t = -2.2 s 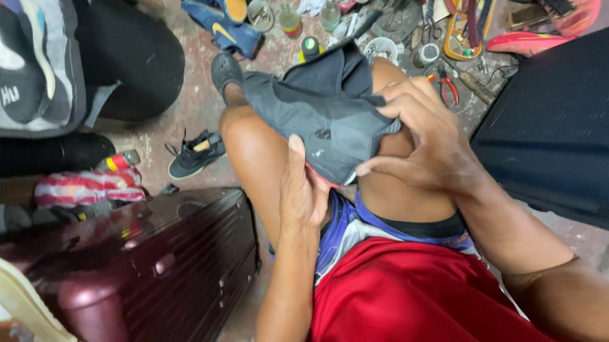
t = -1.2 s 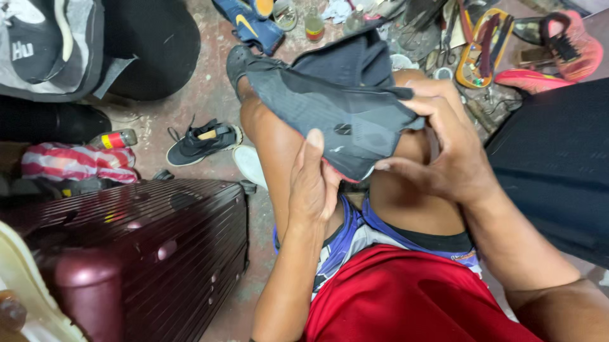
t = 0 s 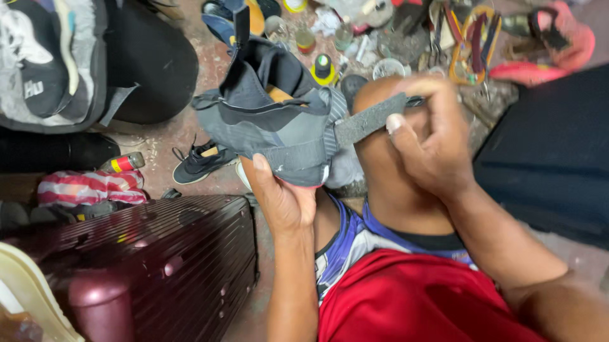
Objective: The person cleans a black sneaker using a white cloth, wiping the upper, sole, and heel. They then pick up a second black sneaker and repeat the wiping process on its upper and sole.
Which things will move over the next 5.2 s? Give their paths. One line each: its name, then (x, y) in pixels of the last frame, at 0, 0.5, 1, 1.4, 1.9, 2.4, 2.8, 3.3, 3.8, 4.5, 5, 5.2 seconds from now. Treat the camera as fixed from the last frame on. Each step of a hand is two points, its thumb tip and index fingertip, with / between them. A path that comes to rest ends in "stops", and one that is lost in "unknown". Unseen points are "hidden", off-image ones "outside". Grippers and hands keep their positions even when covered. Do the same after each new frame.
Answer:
dark gray strapped sneaker with red trim: (276, 119) (270, 123) (261, 119) (253, 122) (273, 111) (268, 101) (313, 108) (342, 112) (354, 114) (366, 118) (365, 127) (369, 122)
left hand: (256, 159)/(249, 121) (282, 164)/(252, 127) (281, 164)/(262, 128) (306, 168)/(261, 132) (324, 151)/(271, 124) (325, 144)/(276, 116) (300, 141)/(285, 113) (312, 147)/(340, 120) (402, 182)/(370, 139) (414, 191)/(382, 160) (399, 193)/(363, 179) (403, 196)/(370, 173)
right hand: (404, 116)/(410, 99) (340, 168)/(346, 131) (354, 165)/(354, 132) (349, 174)/(359, 143) (357, 156)/(360, 145) (376, 134)/(370, 106) (379, 150)/(394, 111) (391, 129)/(402, 92) (386, 144)/(391, 102) (398, 160)/(405, 125) (393, 174)/(419, 132) (395, 172)/(418, 129)

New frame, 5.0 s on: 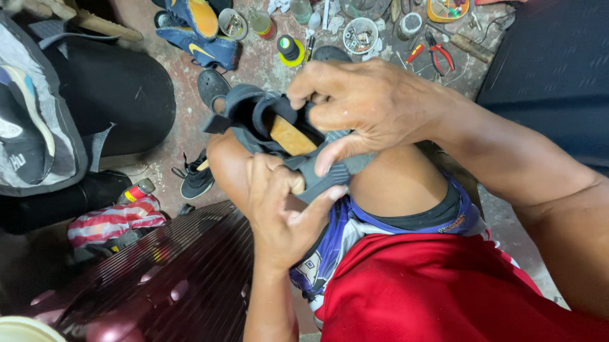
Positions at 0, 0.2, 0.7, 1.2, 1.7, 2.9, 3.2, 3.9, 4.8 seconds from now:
dark gray strapped sneaker with red trim: (284, 135) (283, 129) (280, 130) (279, 135) (275, 140) (260, 160) (289, 166) (305, 200) (301, 217)
left hand: (343, 188)/(298, 187) (348, 190)/(303, 180) (337, 193)/(300, 183) (336, 197)/(295, 189) (329, 202)/(286, 196) (205, 185)/(212, 203) (236, 203)/(241, 202) (280, 224)/(271, 203) (280, 223)/(275, 203)
right hand: (325, 174)/(341, 122) (321, 175)/(333, 123) (344, 179)/(322, 137) (362, 176)/(362, 156) (370, 142)/(365, 130) (338, 234)/(331, 85) (352, 186)/(328, 101) (330, 189)/(305, 139) (310, 192)/(298, 164)

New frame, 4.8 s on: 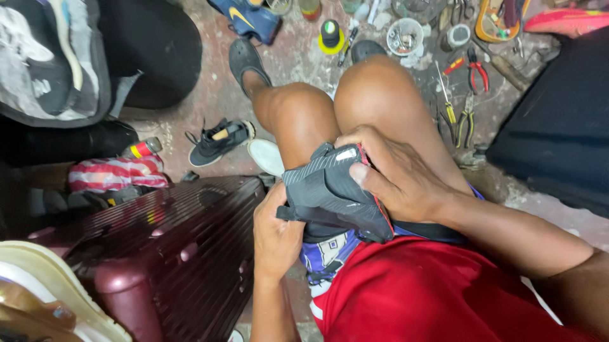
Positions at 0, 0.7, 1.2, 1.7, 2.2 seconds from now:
dark gray strapped sneaker with red trim: (333, 195) (138, 143) (191, 141) (256, 163) (282, 168)
left hand: (308, 197)/(306, 176) (111, 212)/(69, 193) (172, 163)/(156, 157) (233, 160)/(227, 164) (256, 153)/(254, 157)
right hand: (352, 170)/(341, 141) (409, 150)/(392, 109) (385, 172)/(376, 140) (370, 167)/(362, 139) (352, 158)/(349, 135)

